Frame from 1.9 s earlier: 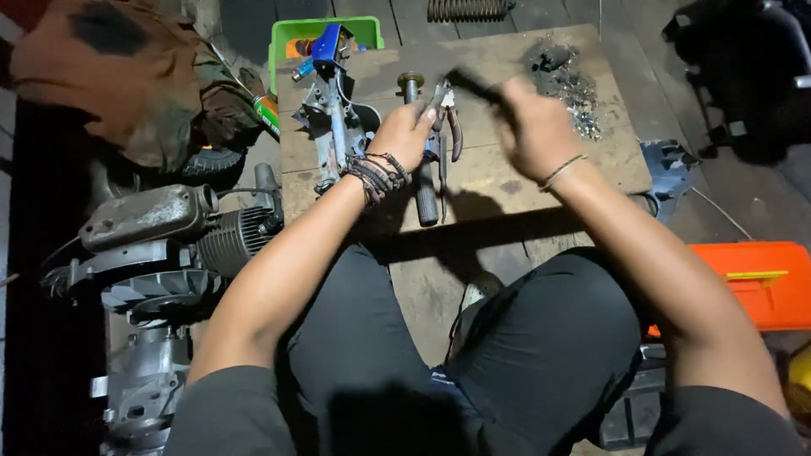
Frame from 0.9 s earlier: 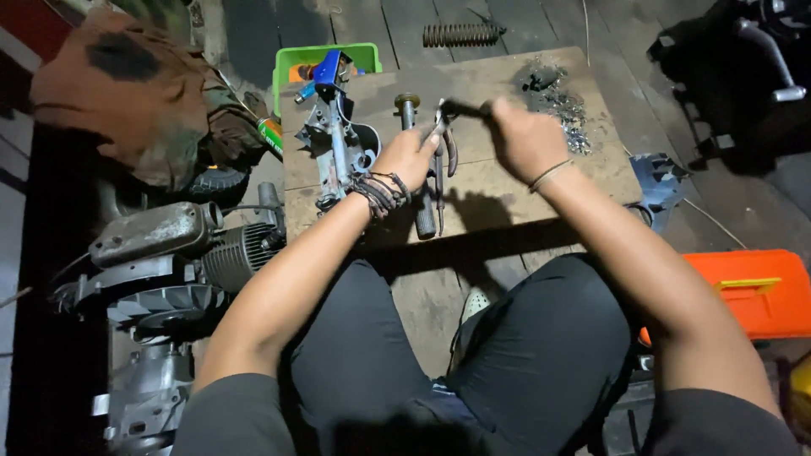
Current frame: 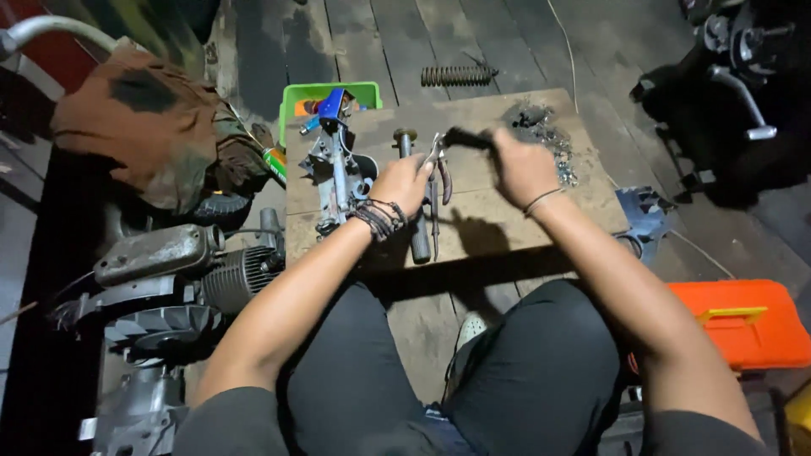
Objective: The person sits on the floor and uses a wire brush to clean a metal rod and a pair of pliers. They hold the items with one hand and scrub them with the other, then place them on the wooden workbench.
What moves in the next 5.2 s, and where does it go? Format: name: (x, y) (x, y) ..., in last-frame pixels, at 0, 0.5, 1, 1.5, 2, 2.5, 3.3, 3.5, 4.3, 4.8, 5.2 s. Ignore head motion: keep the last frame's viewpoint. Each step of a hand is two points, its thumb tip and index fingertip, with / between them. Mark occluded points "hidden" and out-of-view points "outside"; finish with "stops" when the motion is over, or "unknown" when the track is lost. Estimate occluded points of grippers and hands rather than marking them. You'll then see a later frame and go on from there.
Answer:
silver double-ended ring wrench: (430, 155) (433, 156) (427, 157) (427, 159) (422, 151) (437, 157) (451, 157) (454, 165) (431, 144) (426, 155) (435, 160)
black wire brush: (475, 141) (481, 140) (498, 127) (480, 140) (484, 132) (481, 131) (492, 128) (506, 125) (471, 153) (478, 141) (455, 164)
left hand: (429, 166)/(426, 161) (428, 164)/(426, 157) (417, 166)/(413, 162) (417, 169)/(414, 166) (422, 158)/(414, 148) (434, 168)/(426, 150) (443, 167)/(447, 155) (448, 177)/(444, 165) (428, 155)/(417, 149) (426, 166)/(413, 159) (427, 171)/(427, 162)
right hand: (495, 159)/(501, 148) (494, 156)/(498, 147) (511, 147)/(516, 136) (497, 166)/(505, 151) (500, 154)/(504, 141) (506, 148)/(504, 134) (474, 143)/(493, 169) (487, 139)/(500, 161) (479, 164)/(480, 163) (482, 157)/(495, 165) (467, 175)/(477, 178)

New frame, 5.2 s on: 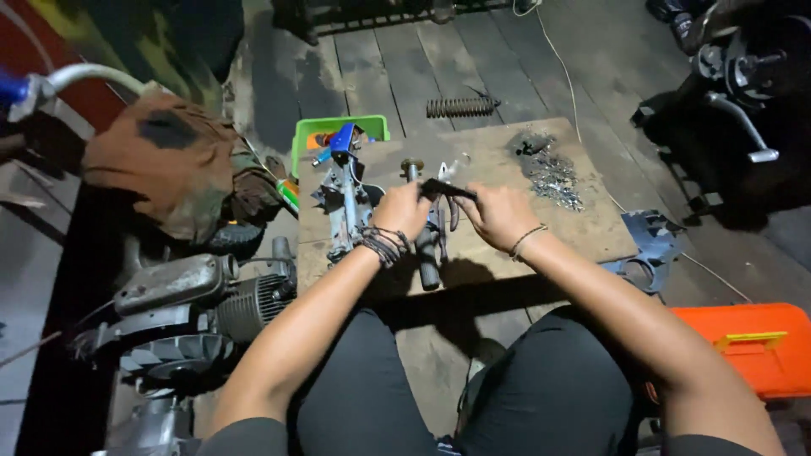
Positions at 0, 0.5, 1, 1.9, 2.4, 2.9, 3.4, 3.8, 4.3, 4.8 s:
silver double-ended ring wrench: (433, 187) (429, 183) (427, 181) (448, 170) (451, 156) (467, 183) (489, 179) (461, 153) (472, 130) (477, 165)
black wire brush: (452, 191) (476, 170) (476, 161) (523, 132) (449, 189) (522, 137) (551, 122) (492, 150) (475, 168) (522, 145)
left hand: (426, 198)/(425, 190) (430, 192)/(420, 187) (426, 190)/(416, 185) (424, 195)/(424, 184) (423, 192)/(425, 190) (443, 205)/(445, 204) (452, 218)/(457, 223) (437, 191)/(437, 184) (430, 191)/(425, 180) (440, 204)/(442, 204)
right hand: (465, 202)/(475, 204) (485, 188)/(494, 192) (482, 176)/(490, 177) (525, 153)/(520, 157) (468, 207)/(469, 205) (509, 152)/(507, 171) (541, 138)/(530, 151) (499, 164)/(501, 173) (476, 180)/(493, 195) (526, 161)/(527, 171)

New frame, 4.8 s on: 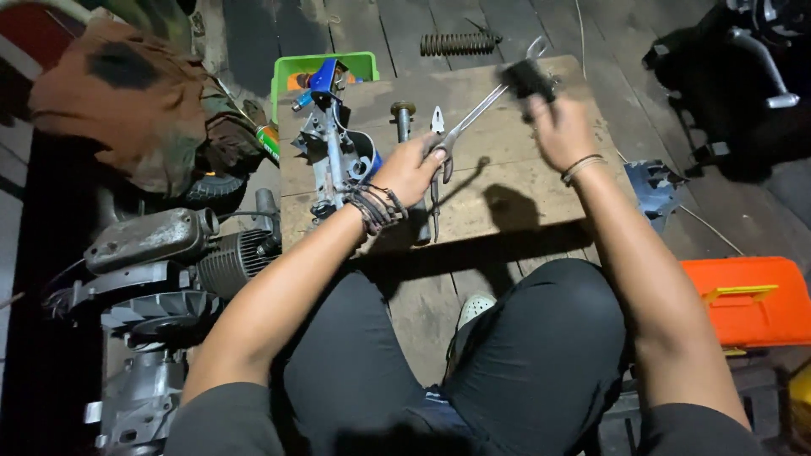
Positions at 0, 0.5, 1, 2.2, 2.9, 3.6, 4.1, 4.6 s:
silver double-ended ring wrench: (480, 108) (494, 125) (490, 144) (426, 123) (428, 124) (429, 118) (398, 96) (413, 82)
black wire brush: (532, 85) (602, 64) (539, 66) (509, 89) (480, 111) (455, 130) (484, 95) (508, 85)
left hand: (437, 154)/(440, 154) (430, 165)/(435, 166) (480, 166)/(490, 191) (428, 133)/(422, 129) (432, 137)/(426, 134) (426, 139)/(428, 140) (405, 104)/(412, 106) (423, 105)/(409, 95)
right hand: (536, 103)/(536, 116) (584, 76)/(573, 96) (515, 91)/(507, 104) (517, 113)/(512, 119) (498, 131)/(502, 129) (476, 148)/(481, 141) (465, 118)/(474, 136) (480, 134)/(488, 120)

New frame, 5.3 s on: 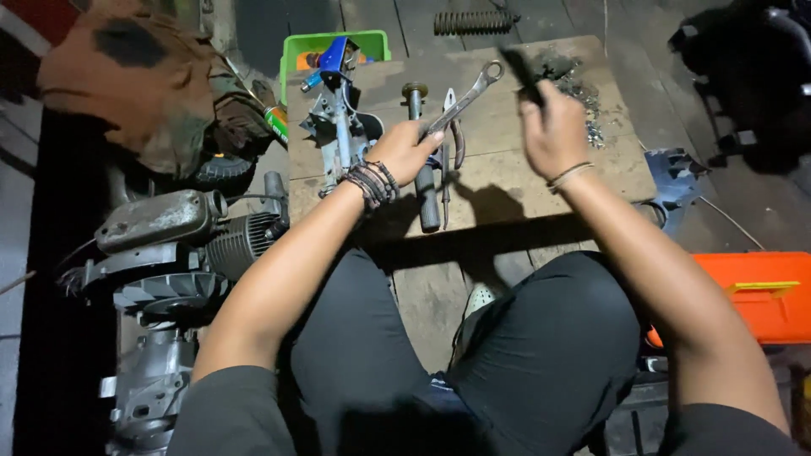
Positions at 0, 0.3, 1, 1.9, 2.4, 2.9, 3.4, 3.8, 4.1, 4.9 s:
silver double-ended ring wrench: (449, 115) (452, 121) (452, 121) (454, 129) (458, 137) (452, 140) (450, 138) (449, 136) (457, 130) (430, 102)
black wire brush: (523, 76) (505, 108) (521, 82) (553, 109) (528, 118) (523, 123) (546, 111) (574, 102) (543, 131) (567, 124)
left hand: (435, 134)/(432, 148) (445, 142)/(440, 155) (440, 134)/(436, 137) (440, 144)/(429, 165) (446, 154)/(425, 172) (447, 153)/(426, 175) (443, 150)/(430, 161) (440, 149)/(424, 165) (443, 146)/(436, 149) (420, 120)/(418, 131)
right hand: (525, 105)/(524, 105) (508, 120)/(500, 112) (532, 95)/(530, 106) (517, 96)/(524, 94) (508, 105)/(508, 109) (502, 115)/(504, 113) (515, 105)/(514, 104) (534, 93)/(527, 95) (515, 114)/(510, 113) (535, 102)/(537, 94)

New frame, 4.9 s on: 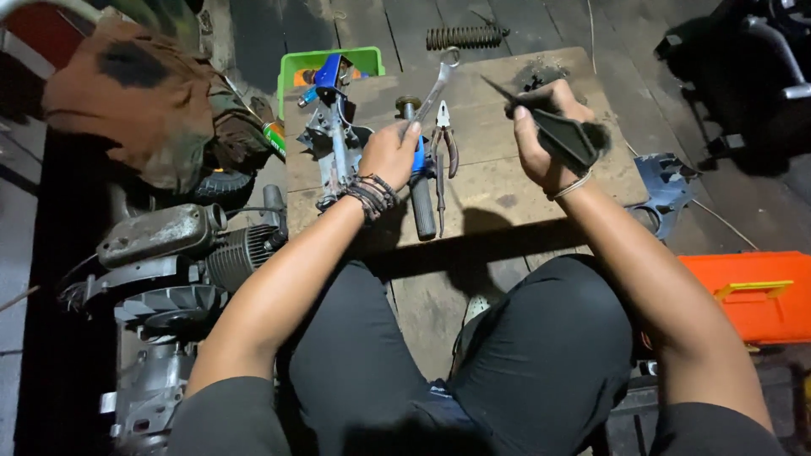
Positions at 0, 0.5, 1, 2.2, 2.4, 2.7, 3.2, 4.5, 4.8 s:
silver double-ended ring wrench: (423, 109) (443, 124) (448, 132) (422, 119) (427, 111) (424, 117) (432, 121) (425, 124) (430, 115)
black wire brush: (556, 129) (528, 136) (528, 145) (529, 145) (554, 138) (551, 99) (537, 81) (478, 101) (499, 95)
left hand: (413, 127)/(412, 138) (432, 141)/(425, 146) (432, 146)/(425, 152) (412, 133)/(407, 148) (415, 124)/(412, 143) (419, 130)/(409, 132) (421, 138)/(408, 136) (416, 141)/(407, 136) (414, 136)/(405, 128)
right hand: (524, 109)/(526, 101) (503, 114)/(500, 112) (495, 124)/(511, 124) (505, 133)/(508, 130) (520, 119)/(516, 121) (537, 104)/(526, 93) (548, 92)/(552, 90) (505, 122)/(504, 117) (512, 120)/(518, 115)

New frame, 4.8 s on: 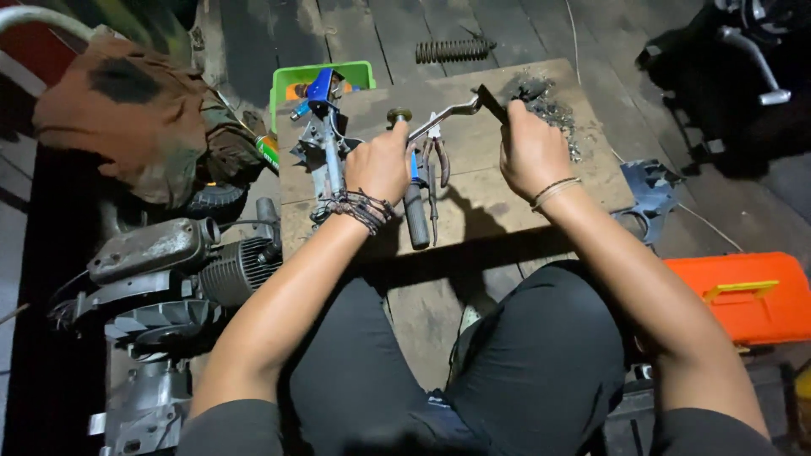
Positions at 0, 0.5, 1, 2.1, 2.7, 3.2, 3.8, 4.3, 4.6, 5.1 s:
silver double-ended ring wrench: (426, 127) (422, 123) (419, 125) (427, 132) (418, 119) (397, 88) (455, 152) (435, 132) (453, 126) (441, 134)
black wire brush: (494, 106) (522, 91) (521, 99) (465, 124) (490, 115) (473, 121) (525, 122) (532, 95) (453, 156) (529, 102)
left hand: (410, 148)/(402, 139) (397, 136)/(397, 120) (396, 128)/(395, 133) (417, 143)/(411, 135) (430, 142)/(420, 141) (395, 90)/(423, 93) (439, 150)/(425, 115) (425, 157)/(417, 158) (430, 162)/(425, 164) (434, 158)/(423, 165)
right hand: (508, 131)/(514, 126) (535, 115)/(542, 101) (526, 118)/(532, 114) (482, 146)/(483, 137) (483, 136)/(503, 130) (467, 136)/(477, 159) (515, 147)/(518, 152) (530, 112)/(528, 113) (468, 173)/(469, 168) (540, 127)/(539, 111)

